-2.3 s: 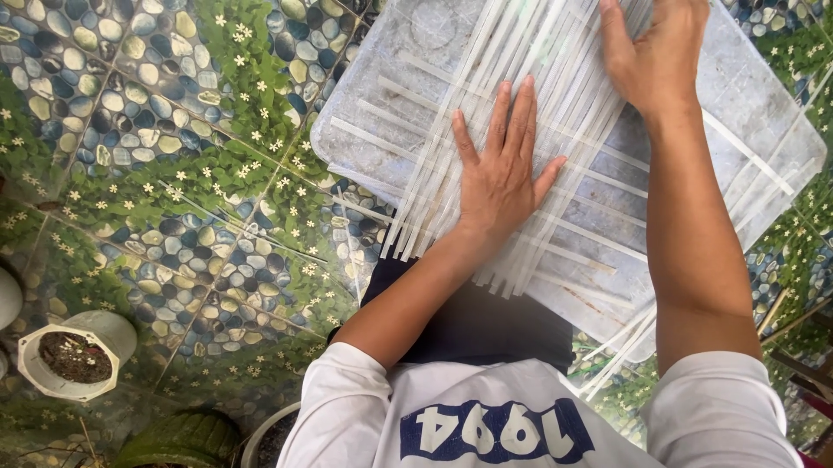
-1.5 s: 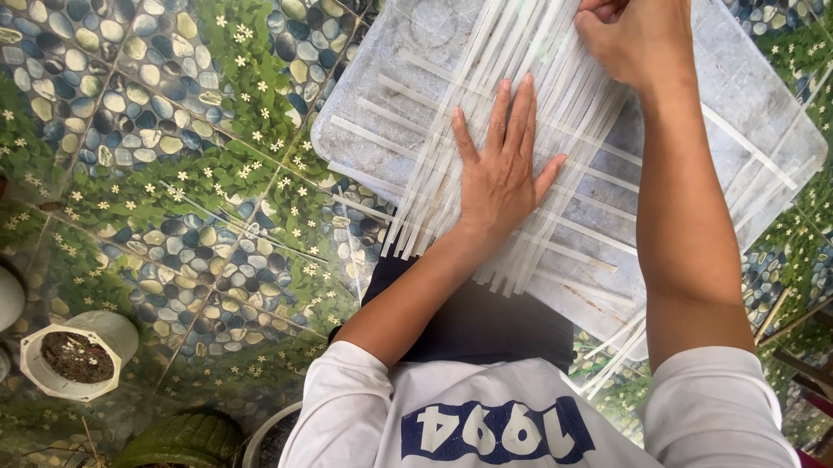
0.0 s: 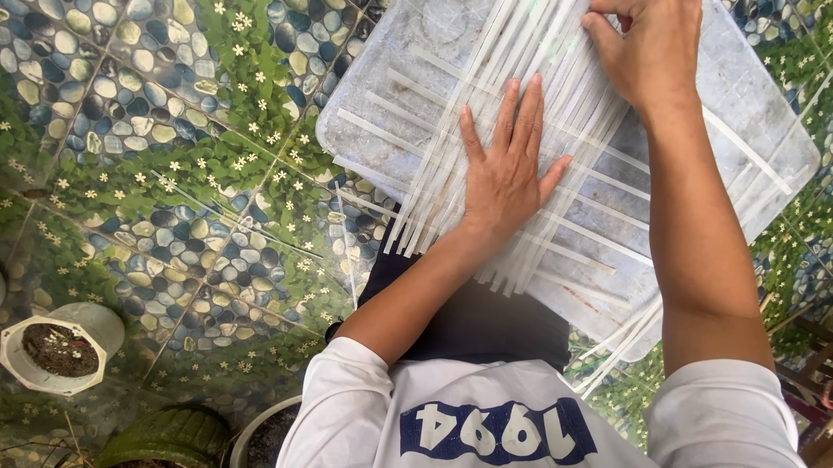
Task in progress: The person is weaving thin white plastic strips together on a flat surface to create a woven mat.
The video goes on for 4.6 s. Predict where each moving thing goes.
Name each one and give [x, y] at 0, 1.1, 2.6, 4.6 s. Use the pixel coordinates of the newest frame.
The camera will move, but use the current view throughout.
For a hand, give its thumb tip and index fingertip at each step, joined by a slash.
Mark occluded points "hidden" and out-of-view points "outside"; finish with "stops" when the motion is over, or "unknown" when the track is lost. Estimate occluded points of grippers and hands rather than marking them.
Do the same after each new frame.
thin white plastic strip: [713, 122] [760, 168] [728, 92] [677, 56]
right hand: [593, 19]/[600, 6] [606, 25]/[614, 21] [590, 16]/[601, 17] unknown

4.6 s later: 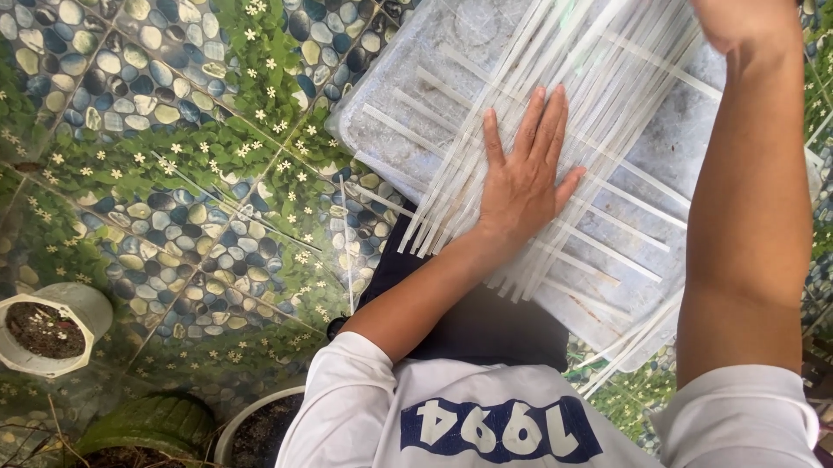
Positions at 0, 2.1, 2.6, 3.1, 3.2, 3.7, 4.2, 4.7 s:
thin white plastic strip: [704, 88] [704, 88] [704, 88] [704, 88] [693, 73] [735, 96] stops

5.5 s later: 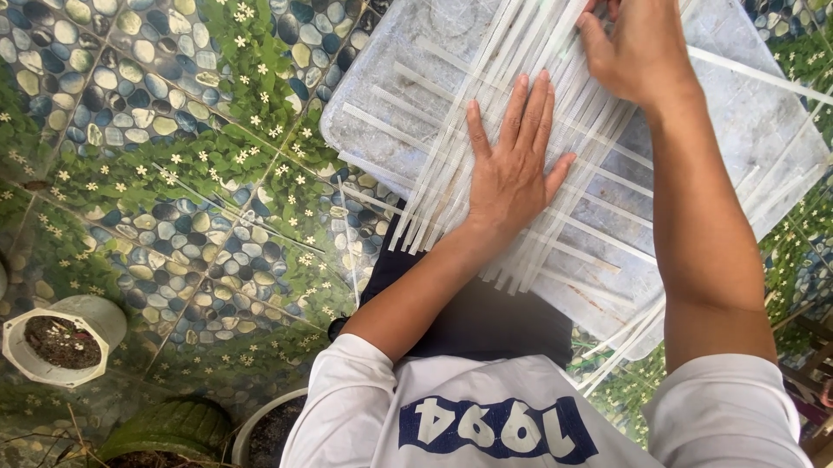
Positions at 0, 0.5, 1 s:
thin white plastic strip: [705, 56] [706, 67] [700, 78]

